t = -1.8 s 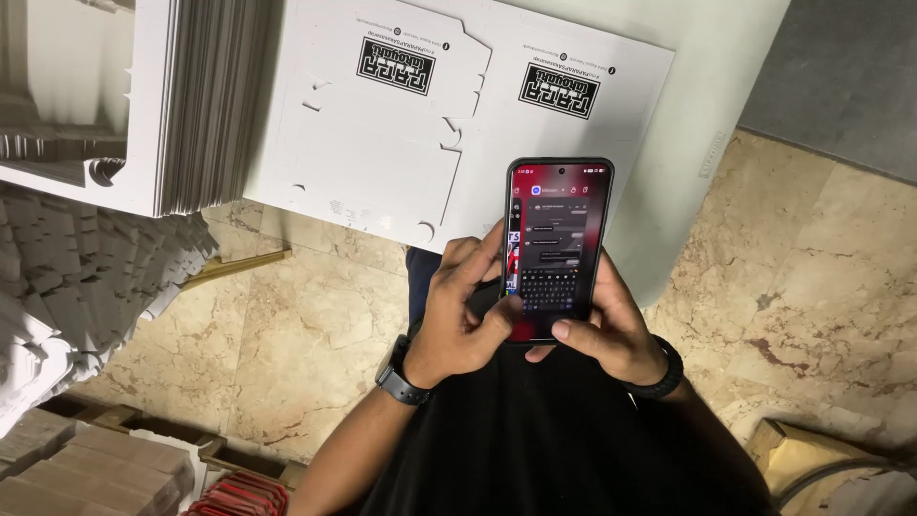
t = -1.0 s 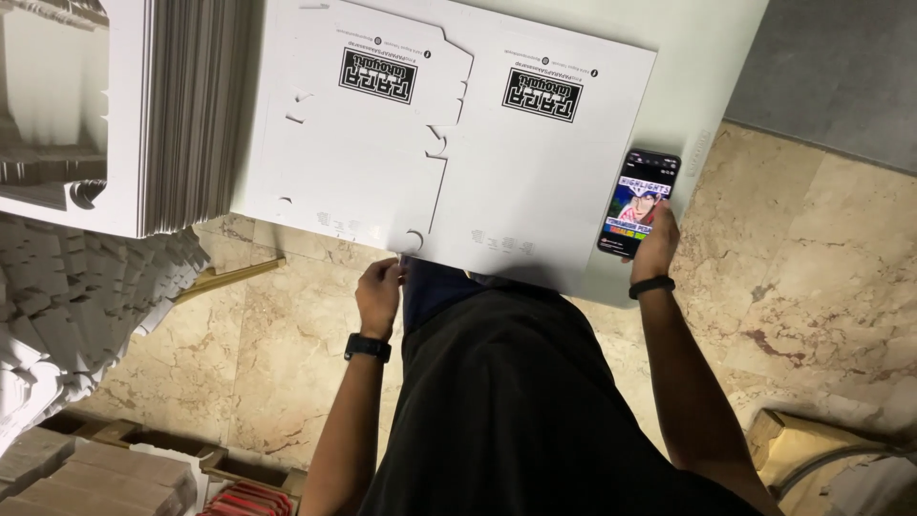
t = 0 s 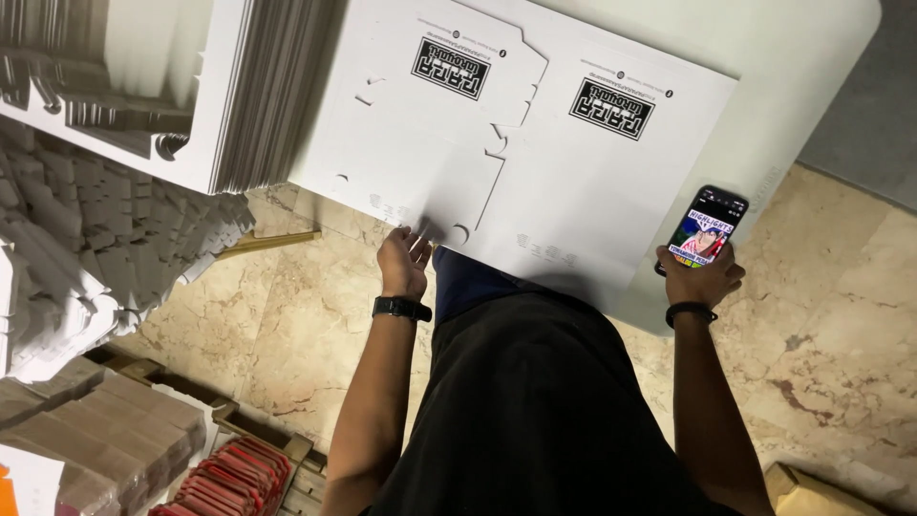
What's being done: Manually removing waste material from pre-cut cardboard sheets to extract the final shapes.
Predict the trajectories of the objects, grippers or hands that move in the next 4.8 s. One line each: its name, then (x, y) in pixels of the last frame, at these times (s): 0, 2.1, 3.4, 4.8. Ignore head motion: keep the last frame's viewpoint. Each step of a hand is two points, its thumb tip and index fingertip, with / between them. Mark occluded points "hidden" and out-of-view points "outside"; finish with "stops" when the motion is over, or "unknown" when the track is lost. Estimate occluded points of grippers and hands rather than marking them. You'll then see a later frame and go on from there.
bunch of white cut-out box blanks: (427, 118) outside hidden hidden
left hand: (406, 230)/(407, 229) outside (306, 172)/(307, 169) (319, 182)/(301, 163)

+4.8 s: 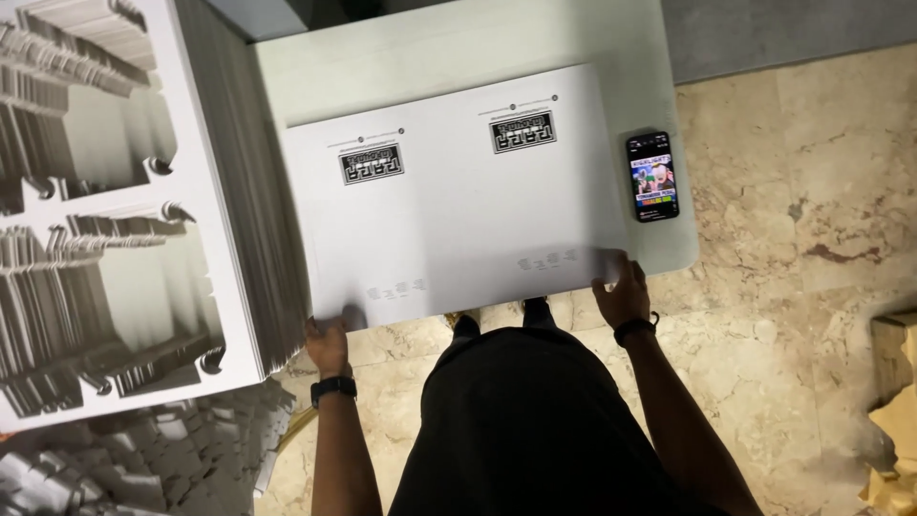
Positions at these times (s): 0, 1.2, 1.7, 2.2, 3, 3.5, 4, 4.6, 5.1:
bunch of white pre-cut cardboard sheets: (458, 193) (458, 193) (458, 193) (458, 193) (458, 206) (452, 206) (447, 222) (447, 225) (453, 235)
left hand: (343, 321)/(319, 316) (343, 317)/(325, 315) (344, 313)/(324, 312) (324, 322)/(320, 312) (331, 322)/(334, 316) (343, 307)/(354, 317) (359, 330)/(370, 338) (486, 298)/(486, 313) (512, 296)/(499, 314)
right hand: (592, 283)/(615, 252) (598, 283)/(624, 251) (594, 282)/(619, 251) (595, 281)/(614, 250) (600, 282)/(619, 251) (623, 248)/(642, 247) (630, 249)/(637, 250) (606, 265)/(614, 277) (608, 265)/(601, 235)

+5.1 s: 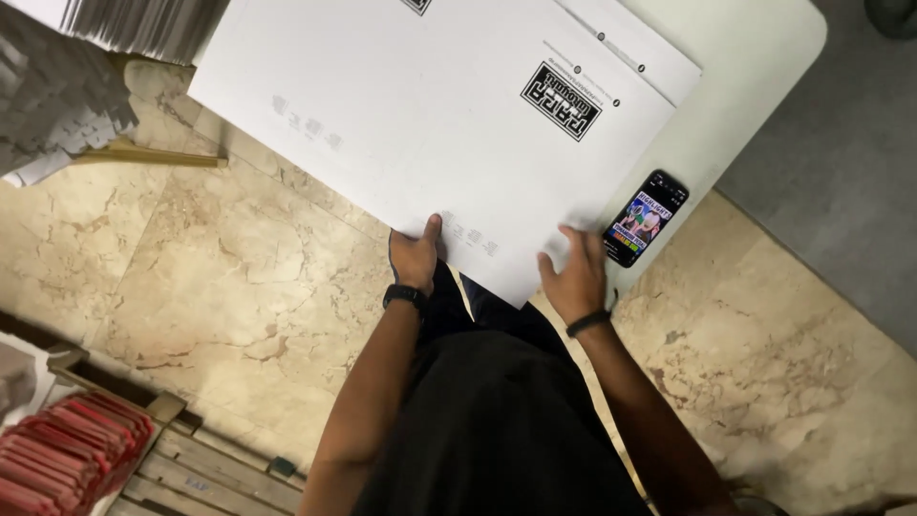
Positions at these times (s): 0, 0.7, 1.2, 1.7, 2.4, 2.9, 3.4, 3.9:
bunch of white pre-cut cardboard sheets: (437, 100) (431, 114) (428, 101) (426, 96) (433, 98) (445, 84) (464, 86) (476, 88)
left hand: (439, 209)/(411, 216) (437, 212)/(420, 230) (441, 221)/(433, 234) (439, 217)/(420, 229) (440, 220)/(428, 235) (504, 259)/(525, 231) (515, 274)/(585, 221) (514, 262)/(587, 216)
right hand: (540, 257)/(560, 227) (440, 232)/(455, 149) (445, 223)/(457, 144) (450, 223)/(457, 143) (453, 222)/(460, 150) (533, 305)/(508, 295) (513, 294)/(499, 286) (509, 300)/(489, 303)

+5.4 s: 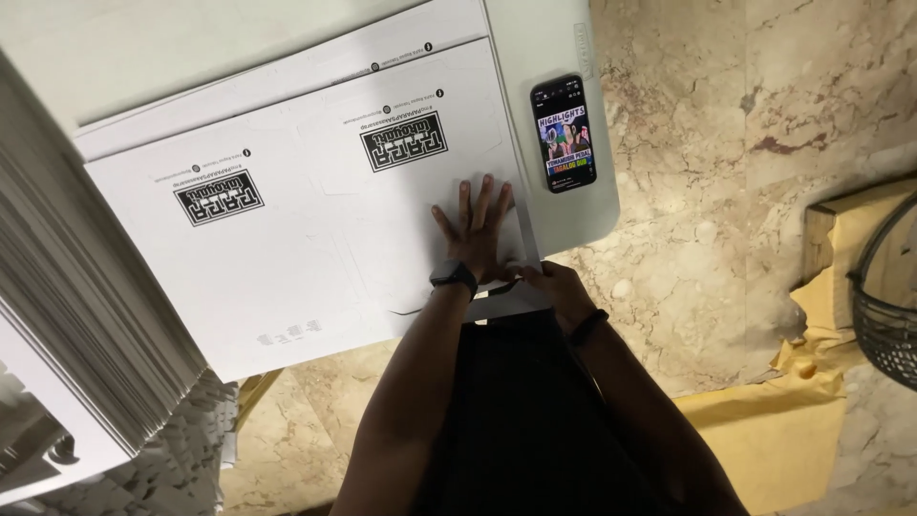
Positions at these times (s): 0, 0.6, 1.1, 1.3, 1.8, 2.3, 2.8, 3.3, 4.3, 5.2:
bunch of white pre-cut cardboard sheets: (322, 208) (328, 220) (328, 220) (329, 221) (332, 221) (333, 223) (331, 219) (322, 214) (335, 222) (335, 219)
left hand: (518, 276)/(506, 187) (502, 221)/(466, 141) (509, 217)/(465, 134) (483, 184)/(454, 128) (489, 143)/(402, 83) (474, 96)/(384, 94) (476, 100)/(387, 94) (466, 110)/(387, 91) (511, 169)/(417, 121) (503, 170)/(411, 120)
right hand: (518, 267)/(522, 272) (504, 184)/(519, 201) (509, 184)/(522, 197) (501, 151)/(516, 148) (501, 146)/(510, 141) (478, 78)/(494, 75) (471, 80)/(494, 82) (439, 154)/(452, 151) (510, 169)/(521, 158) (508, 184)/(521, 186)

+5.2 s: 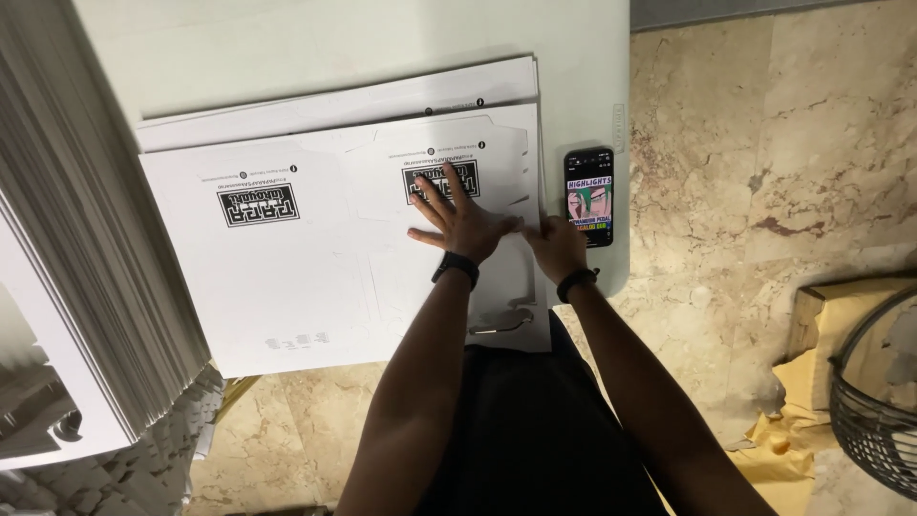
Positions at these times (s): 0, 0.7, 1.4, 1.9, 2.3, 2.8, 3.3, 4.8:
bunch of white pre-cut cardboard sheets: (358, 239) (358, 241) (357, 234) (348, 239) (331, 240) (336, 231) (326, 230) (304, 228)
left hand: (523, 222)/(446, 164) (518, 245)/(467, 167) (498, 236)/(461, 166) (449, 142)/(437, 113) (373, 155)/(354, 114) (367, 150)/(349, 121) (348, 158)/(346, 150) (314, 205)/(314, 206)
right hand: (523, 232)/(535, 235) (530, 209)/(526, 222) (521, 206)/(529, 196) (457, 254)/(466, 231) (459, 288)/(465, 270) (484, 212)/(492, 209) (353, 167)/(362, 203) (359, 226)/(389, 225)

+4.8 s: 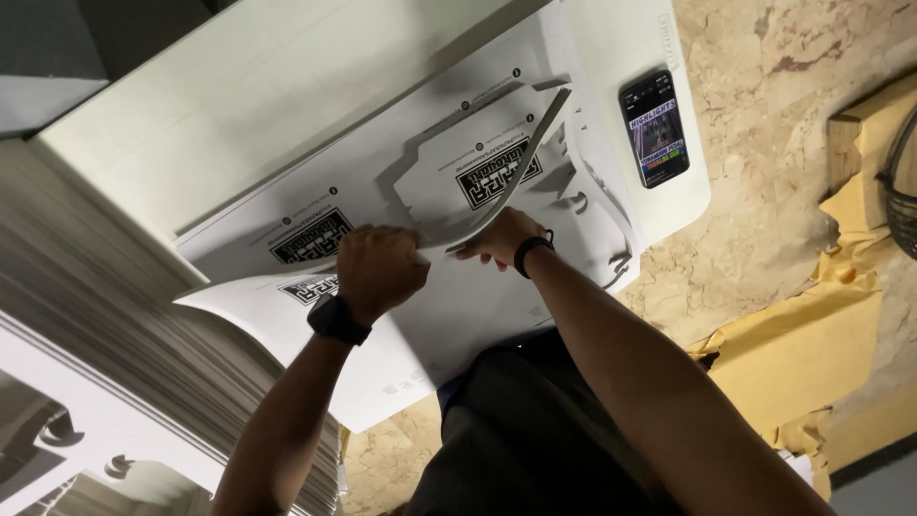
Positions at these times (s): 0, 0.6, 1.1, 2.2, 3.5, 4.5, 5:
bunch of white pre-cut cardboard sheets: (408, 280) (425, 264) (432, 286) (442, 290) (483, 311) (449, 261) (464, 292)
left hand: (414, 255)/(410, 254) (408, 249)/(392, 248) (452, 269)/(431, 275) (306, 393)/(290, 416) outside (453, 367)/(445, 365) (491, 397)/(489, 396)
right hand: (460, 255)/(481, 239) (457, 252)/(483, 254) (462, 252)/(485, 264) (465, 283)/(496, 289) (495, 273)/(500, 267) (501, 323)/(517, 329) (500, 333)/(516, 329)

